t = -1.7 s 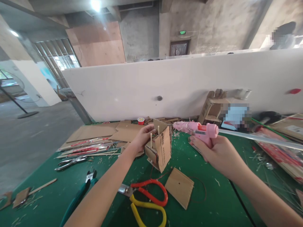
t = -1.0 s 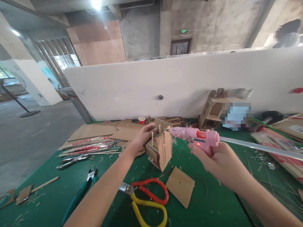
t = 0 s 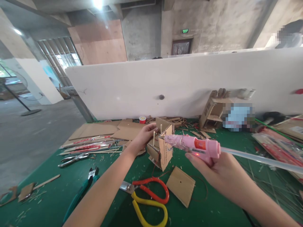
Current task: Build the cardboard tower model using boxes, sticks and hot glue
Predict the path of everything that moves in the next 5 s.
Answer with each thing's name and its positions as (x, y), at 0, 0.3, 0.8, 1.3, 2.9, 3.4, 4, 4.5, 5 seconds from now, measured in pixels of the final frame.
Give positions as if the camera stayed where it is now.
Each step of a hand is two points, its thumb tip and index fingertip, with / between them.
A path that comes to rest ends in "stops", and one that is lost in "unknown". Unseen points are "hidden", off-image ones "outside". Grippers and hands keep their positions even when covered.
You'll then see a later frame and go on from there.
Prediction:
pink hot glue gun: (198, 146) (204, 139) (208, 135) hidden (194, 133) stops
cardboard tower model with stick posts: (160, 146) (161, 146) (161, 146) (162, 141) (165, 144) (170, 134) (170, 134) (164, 144) (169, 143)
square cardboard panel with a hole: (181, 186) (181, 186) (181, 186) (181, 186) (201, 197) (211, 154) (177, 132) (167, 120) (173, 120)
left hand: (161, 129)/(160, 128) (161, 129)/(160, 128) (161, 129)/(160, 128) (155, 128)/(154, 125) (150, 143)/(150, 144) (176, 166)/(169, 138) (153, 133)/(148, 122) (159, 147)/(151, 122) (161, 147)/(146, 116)
right hand: (188, 153)/(196, 166) (192, 149)/(210, 162) (195, 145)/(215, 160) unknown

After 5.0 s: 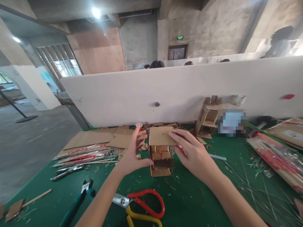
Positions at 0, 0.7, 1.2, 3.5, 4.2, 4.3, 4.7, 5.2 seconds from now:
cardboard tower model with stick posts: (161, 156) (161, 158) (162, 158) (163, 160) (159, 163) stops
square cardboard panel with a hole: (162, 136) (160, 139) (161, 140) (153, 139) (158, 144) stops
left hand: (154, 161)/(140, 127) (153, 156)/(152, 136) (152, 154)/(153, 138) (146, 135)/(147, 129) (153, 133)/(151, 135) stops
right hand: (177, 145)/(167, 133) (176, 148)/(164, 137) (174, 145)/(172, 131) (171, 147)/(171, 150) (165, 159)/(162, 140) (162, 161)/(160, 142) (162, 159)/(159, 144) (164, 162)/(160, 144)

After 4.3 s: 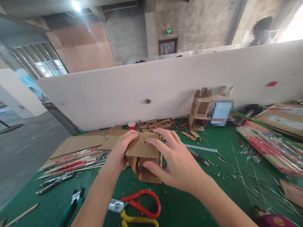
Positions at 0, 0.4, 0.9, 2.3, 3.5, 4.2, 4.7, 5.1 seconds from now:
cardboard tower model with stick posts: (145, 166) (145, 167) (146, 167) (148, 158) stops
square cardboard panel with a hole: (144, 145) (144, 146) (145, 147) (143, 139) stops
left hand: (140, 133)/(139, 136) (140, 136)/(140, 138) (140, 135)/(140, 137) (139, 142)/(139, 134) stops
right hand: (149, 163)/(147, 142) (149, 161)/(146, 144) (151, 163)/(147, 144) (161, 144)/(157, 145) (160, 141)/(155, 143) (157, 140)/(158, 141) stops

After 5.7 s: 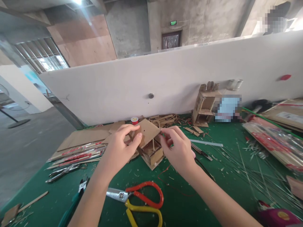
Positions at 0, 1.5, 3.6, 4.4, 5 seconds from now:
cardboard tower model with stick posts: (151, 150) (155, 148) (152, 162) (151, 150) (156, 165)
square cardboard panel with a hole: (146, 132) (153, 130) (148, 125) (147, 124) (145, 128)
left hand: (141, 134)/(141, 128) (143, 142)/(146, 127) (137, 131)/(141, 124) (141, 136)/(140, 125) (144, 135)/(141, 130)
right hand: (163, 136)/(159, 133) (169, 140)/(160, 124) (160, 137)/(157, 140) (158, 139)/(154, 140) (157, 142)/(155, 144)

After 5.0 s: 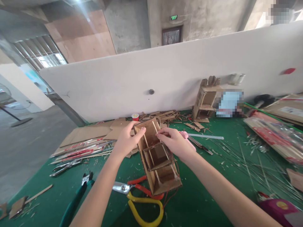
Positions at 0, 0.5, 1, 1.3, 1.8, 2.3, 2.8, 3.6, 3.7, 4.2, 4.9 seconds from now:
cardboard tower model with stick posts: (157, 157) (153, 151) (154, 145) (149, 150) (151, 148) (142, 144) (130, 152) (152, 145) (151, 145) (157, 148) (157, 148)
square cardboard panel with a hole: (145, 122) (148, 116) (152, 115) (151, 115) (150, 116) (153, 112) (159, 155) (162, 170) (162, 170) (166, 173) (166, 173)
left hand: (145, 129)/(142, 125) (151, 126)/(146, 117) (151, 128)/(151, 113) (149, 131)/(146, 114) (143, 142)/(142, 132) (135, 138)/(138, 129) (145, 150)/(144, 136) (153, 170)/(153, 166) (154, 164)/(154, 166) (158, 169)/(157, 171) (158, 170)/(157, 174)
right hand: (158, 135)/(156, 137) (157, 134)/(154, 137) (158, 133)/(155, 134) (157, 132)/(155, 134) (158, 131)/(156, 134) (166, 125)/(162, 128) (158, 150)/(152, 139) (167, 157)/(169, 157) (166, 158)/(169, 158) (190, 170)/(198, 173) (189, 147)/(190, 150)

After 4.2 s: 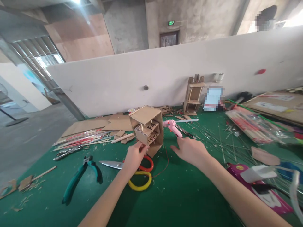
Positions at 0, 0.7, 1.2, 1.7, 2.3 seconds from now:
pink hot glue gun: (171, 126) (174, 125) (186, 143) (166, 147) (163, 149)
right hand: (173, 145)/(180, 149) (175, 131)/(177, 134) (183, 151)/(184, 153) (165, 154)/(168, 161) (162, 155)/(170, 163)

